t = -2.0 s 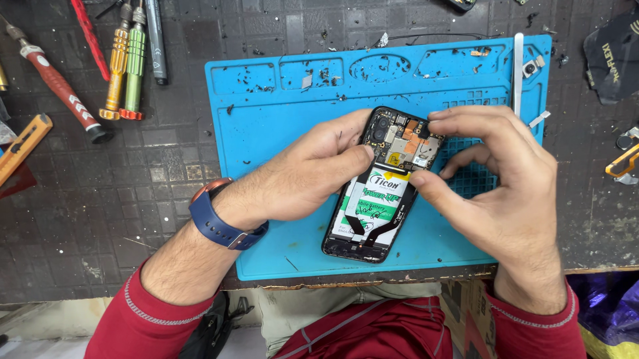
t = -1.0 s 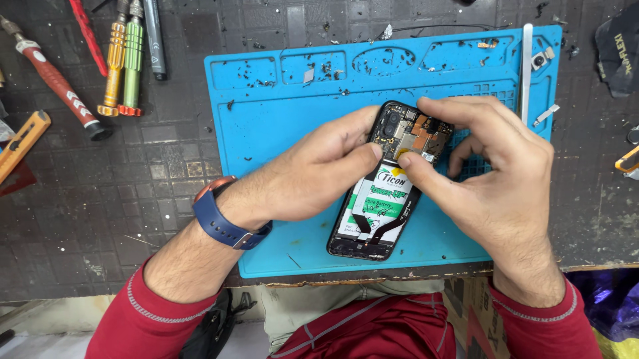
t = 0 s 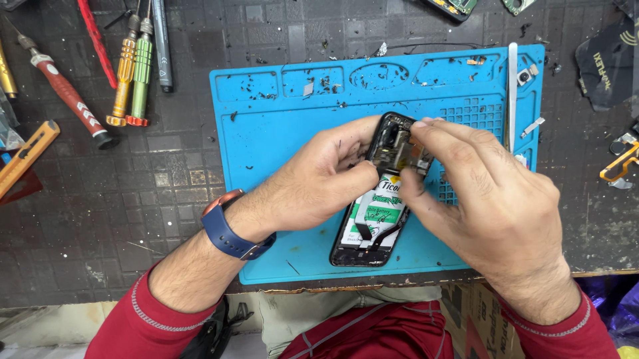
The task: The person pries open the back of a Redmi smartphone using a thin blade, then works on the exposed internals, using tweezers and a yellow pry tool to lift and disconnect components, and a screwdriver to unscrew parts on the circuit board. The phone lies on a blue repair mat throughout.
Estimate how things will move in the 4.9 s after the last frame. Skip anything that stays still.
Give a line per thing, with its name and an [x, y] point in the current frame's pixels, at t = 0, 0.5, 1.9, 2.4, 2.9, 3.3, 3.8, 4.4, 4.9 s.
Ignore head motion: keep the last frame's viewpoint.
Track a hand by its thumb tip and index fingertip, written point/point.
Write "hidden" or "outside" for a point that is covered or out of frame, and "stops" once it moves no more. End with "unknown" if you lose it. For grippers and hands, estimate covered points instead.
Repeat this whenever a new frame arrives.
black smartphone with exposed internals: [381, 191] [388, 175] [390, 153] [403, 164] [401, 166] [402, 170] [404, 180] [397, 174] [394, 173]
left hand: [377, 170]/[415, 135] [368, 156]/[409, 118] [364, 163]/[394, 67] [390, 200]/[409, 79] [381, 147]/[396, 64] [385, 140]/[408, 63] [401, 193]/[423, 101] [394, 181]/[405, 95] [388, 178]/[379, 99]
right hand: [414, 159]/[425, 124] [445, 141]/[464, 102] [428, 114]/[445, 80] [447, 97]/[443, 60] [441, 96]/[442, 63] [440, 100]/[443, 64] [444, 111]/[439, 76] [427, 143]/[426, 129] [420, 147]/[414, 136]

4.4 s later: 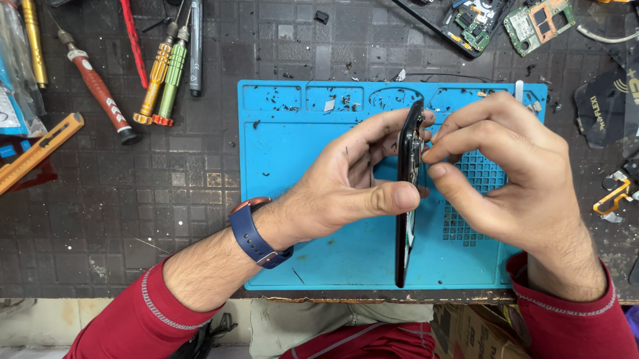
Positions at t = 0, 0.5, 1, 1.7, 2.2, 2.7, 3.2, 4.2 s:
black smartphone with exposed internals: [409, 193] [405, 193] [399, 181] [397, 185] [389, 199] [386, 197] [375, 183] [372, 185]
silver metal tweezers: [519, 93] [519, 93] [519, 93] [519, 93] [519, 93] [519, 93] [519, 93] [528, 127]
left hand: [408, 200]/[419, 120] [402, 196]/[394, 122] [389, 154]/[380, 111] [398, 165]/[384, 106] [410, 199]/[391, 113] [409, 183]/[389, 104] [395, 157]/[386, 114] [324, 99]/[416, 107]
right hand: [437, 166]/[439, 153] [430, 170]/[426, 159] [458, 173]/[449, 169] [430, 202]/[438, 185] [431, 186]/[440, 138] [419, 193]/[423, 140] [399, 199]/[409, 155] [500, 143]/[531, 118]

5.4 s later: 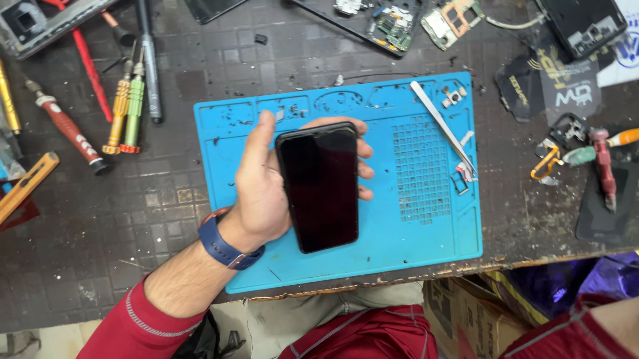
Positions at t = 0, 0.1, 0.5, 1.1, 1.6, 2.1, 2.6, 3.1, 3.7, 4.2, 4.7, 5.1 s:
black smartphone with exposed internals: [321, 187] [324, 189] [327, 199] [328, 198] [328, 199] [330, 203] [333, 204] [357, 206] [376, 205] [345, 196] [361, 220] [360, 238]
yellow utility knife: hidden hidden [431, 85] [409, 90] [417, 122] [396, 120] [411, 90] [450, 120] [477, 155] [450, 163] [436, 177] [438, 196]
left hand: [264, 108]/[359, 128] [271, 109]/[364, 129] [290, 121]/[368, 129] [292, 122]/[371, 140] [292, 127]/[368, 142] [294, 127]/[364, 150] [301, 130]/[371, 137] [340, 149]/[409, 195] [372, 142]/[423, 167] [367, 237]/[300, 157] [394, 231]/[309, 199] [396, 247]/[304, 210]

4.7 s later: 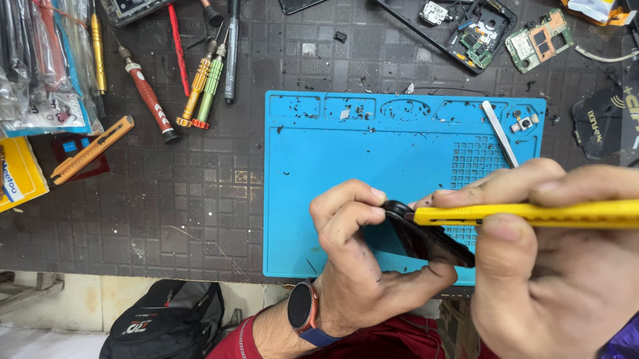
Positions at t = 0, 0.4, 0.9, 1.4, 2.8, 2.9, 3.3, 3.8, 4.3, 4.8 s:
black smartphone with exposed internals: [419, 237] [416, 255] [414, 263] [407, 264] [412, 232] [406, 236] [385, 249] [350, 250] [345, 248] [369, 252]
yellow utility knife: [525, 214] [525, 234] [530, 265] [517, 323] [519, 314] [498, 319] [445, 311] [417, 331] [429, 314] [450, 268]
left hand: [446, 252]/[377, 209] [446, 269]/[370, 219] [454, 269]/[371, 224] [443, 252]/[367, 227] [450, 247]/[374, 204] [443, 259]/[367, 215] [415, 298]/[347, 234] [349, 250]/[304, 241] [354, 243]/[307, 224] [406, 268]/[349, 215]
right hand: [496, 211]/[539, 183] [482, 230]/[525, 206] [488, 256]/[536, 230] [473, 293]/[506, 262] [510, 305]/[509, 260] [503, 321]/[508, 272] [450, 326]/[504, 319] [413, 339]/[423, 326] [442, 325]/[491, 318] [398, 268]/[411, 237]

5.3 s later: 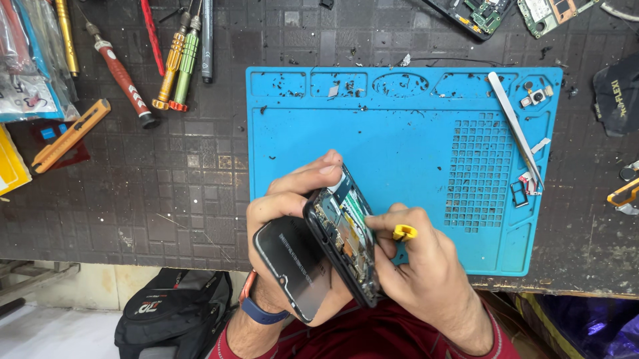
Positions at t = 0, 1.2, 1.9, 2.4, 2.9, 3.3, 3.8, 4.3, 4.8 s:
black smartphone with exposed internals: [337, 239] [359, 183] [370, 188] [367, 182] [372, 188] [370, 188] [344, 164] [345, 173] [357, 181]
yellow utility knife: [402, 234] [453, 191] [410, 142] [439, 153] [393, 156] [379, 154] [452, 160] [416, 186] [435, 185]
left hand: [362, 252]/[308, 212] [297, 124]/[387, 117] [327, 122]/[405, 128] [322, 119]/[397, 113] [339, 122]/[399, 141] [337, 121]/[401, 131] [268, 121]/[354, 92] [289, 146]/[335, 109] [324, 167]/[312, 146]
right hand: [370, 243]/[377, 220] [417, 185]/[421, 169] [404, 159]/[399, 133] [416, 162]/[416, 146] [371, 174]/[385, 148] [374, 173]/[384, 144] [368, 215]/[428, 150] [361, 240]/[410, 160] [437, 220]/[456, 158]

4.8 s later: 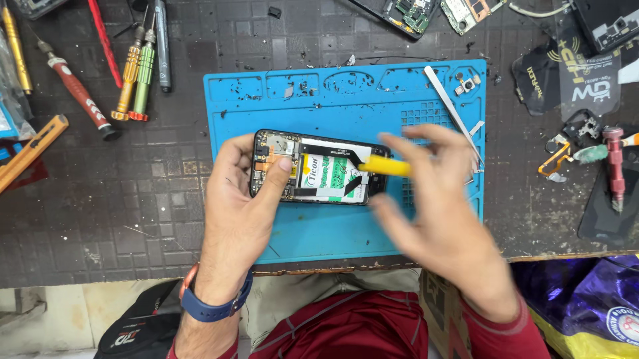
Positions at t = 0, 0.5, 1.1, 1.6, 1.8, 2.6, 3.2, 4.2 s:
pinkish-red metal screwdriver: [616, 169] [616, 169] [506, 175] [426, 179] [426, 179] [407, 187] [407, 185] [412, 178]
left hand: [286, 160]/[274, 142] [311, 219]/[260, 139] [315, 217]/[274, 129] [361, 208]/[358, 132] [359, 211]/[357, 136] [359, 208]/[359, 135] stops

